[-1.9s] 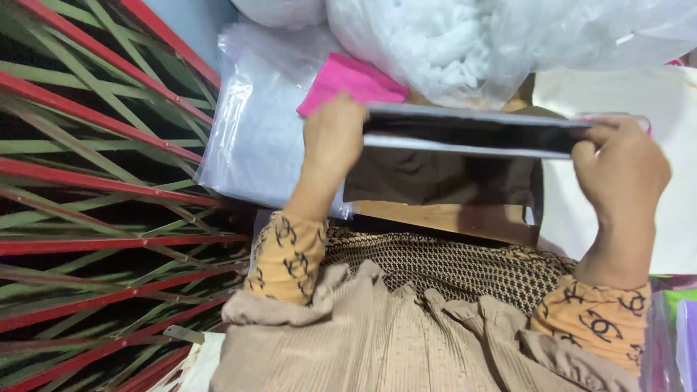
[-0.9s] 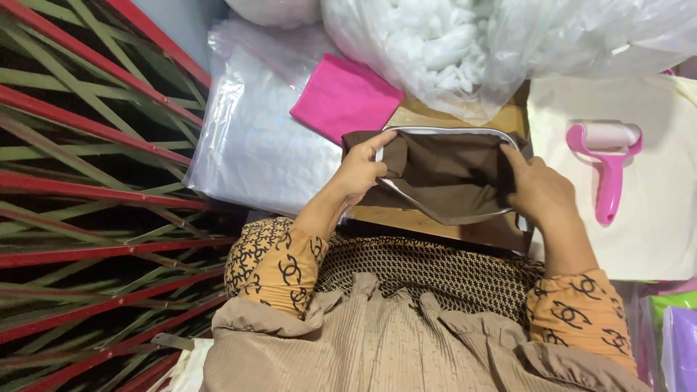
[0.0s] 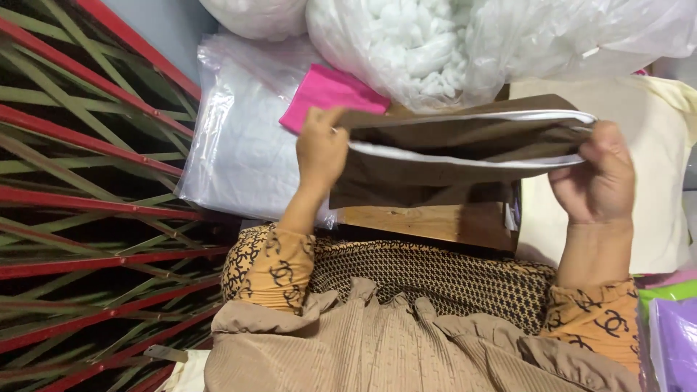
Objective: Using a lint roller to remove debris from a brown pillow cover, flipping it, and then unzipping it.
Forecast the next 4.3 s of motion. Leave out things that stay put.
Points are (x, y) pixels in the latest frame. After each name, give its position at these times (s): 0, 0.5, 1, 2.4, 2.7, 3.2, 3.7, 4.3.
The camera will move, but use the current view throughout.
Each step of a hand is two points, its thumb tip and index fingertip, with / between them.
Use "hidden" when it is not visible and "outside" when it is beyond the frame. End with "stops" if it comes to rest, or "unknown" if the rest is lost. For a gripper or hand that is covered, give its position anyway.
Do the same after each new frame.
brown pillow cover: (452, 150) (426, 158) (466, 146) (452, 134) (456, 143) (448, 142) (449, 141) (445, 151)
left hand: (337, 132)/(349, 108) (344, 124)/(367, 117) (390, 167)/(389, 138) (366, 117)/(371, 101) (375, 133)/(380, 140) (343, 101)/(349, 103) (352, 131)/(349, 121) (357, 144)/(356, 140)
right hand: (579, 146)/(598, 152) (493, 172)/(495, 153) (599, 124)/(579, 125) (551, 143)/(556, 132) (546, 141)/(541, 129) (557, 124)/(546, 132) (536, 132)/(540, 134) (541, 143)/(541, 140)

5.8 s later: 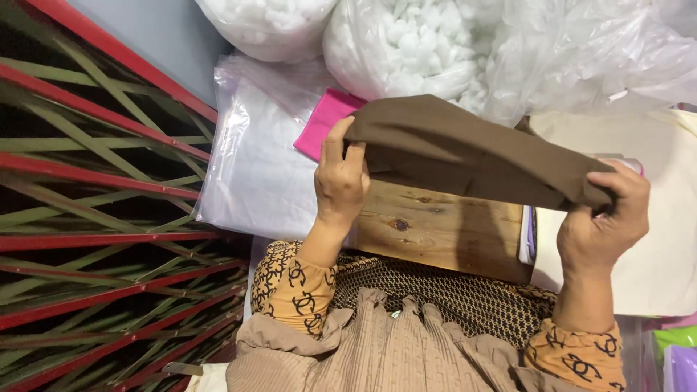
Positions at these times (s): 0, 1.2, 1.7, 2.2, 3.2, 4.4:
brown pillow cover: (470, 152) (485, 187) (457, 181) (449, 159) (456, 180) (469, 182)
left hand: (348, 147)/(360, 136) (376, 178)/(376, 144) (364, 176)/(376, 180) (366, 180)/(372, 161) (385, 185)/(375, 180) (375, 182)/(389, 179)
right hand: (596, 199)/(595, 177) (608, 169)/(590, 162) (537, 199)/(543, 190) (538, 189)/(531, 183) (546, 182)/(546, 169) (563, 187)/(567, 171)

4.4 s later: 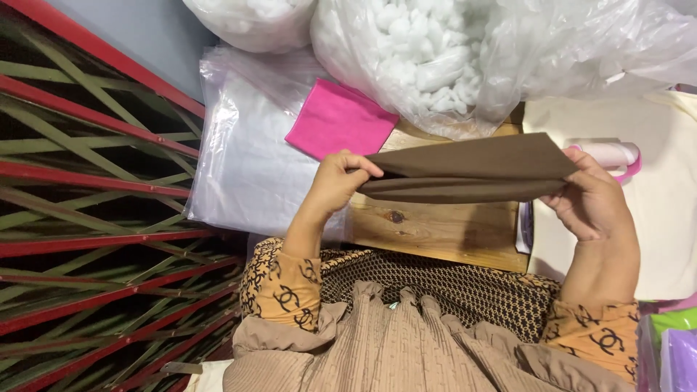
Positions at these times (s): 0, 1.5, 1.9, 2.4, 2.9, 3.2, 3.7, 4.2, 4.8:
brown pillow cover: (463, 171) (448, 173) (438, 184) (436, 190) (434, 187) (438, 186) (443, 184) (459, 163) (447, 169)
left hand: (367, 173)/(381, 170) (355, 167)/(366, 148) (371, 209)/(380, 185) (401, 187)/(404, 189) (395, 184)/(393, 182) (409, 181)/(404, 176) (384, 177)/(384, 172) (414, 167)/(397, 152) (366, 159)/(371, 155)
right hand: (559, 174)/(563, 157) (556, 191)/(552, 187) (485, 214)/(497, 161) (464, 192)/(460, 170) (470, 214)/(465, 166) (471, 197)/(465, 161) (492, 187)/(511, 161) (522, 171)/(504, 156) (511, 195)/(510, 162)

